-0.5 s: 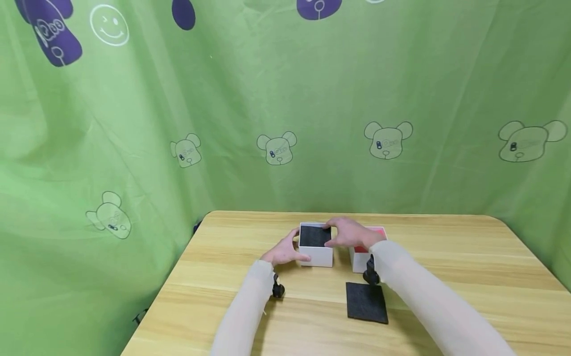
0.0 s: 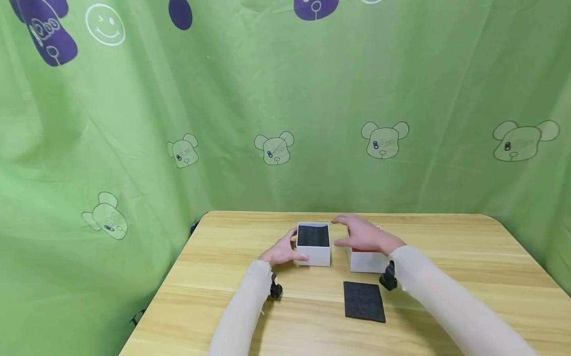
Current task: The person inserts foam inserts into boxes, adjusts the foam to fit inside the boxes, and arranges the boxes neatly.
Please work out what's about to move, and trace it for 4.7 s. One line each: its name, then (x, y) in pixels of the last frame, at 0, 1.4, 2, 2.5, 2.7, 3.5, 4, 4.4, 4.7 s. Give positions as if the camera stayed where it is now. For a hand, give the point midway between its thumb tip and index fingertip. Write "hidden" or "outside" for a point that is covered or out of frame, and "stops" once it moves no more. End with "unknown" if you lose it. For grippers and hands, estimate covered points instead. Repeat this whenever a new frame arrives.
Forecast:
black square foam insert: (364, 302) (363, 301) (363, 300) (362, 300) (361, 300) (361, 298) (354, 288) (347, 271) (340, 257)
right hand: (346, 231) (371, 293) (372, 296) (371, 297) (370, 298) (370, 295) (363, 284) (357, 268) (350, 254)

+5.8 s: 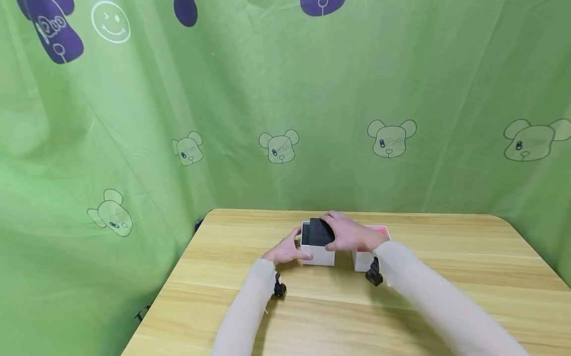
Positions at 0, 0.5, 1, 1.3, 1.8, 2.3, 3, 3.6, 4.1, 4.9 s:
right hand: (335, 231) (332, 232) (329, 231) (327, 231) (323, 230) (321, 232) (326, 233) (331, 234) (335, 234) (338, 235)

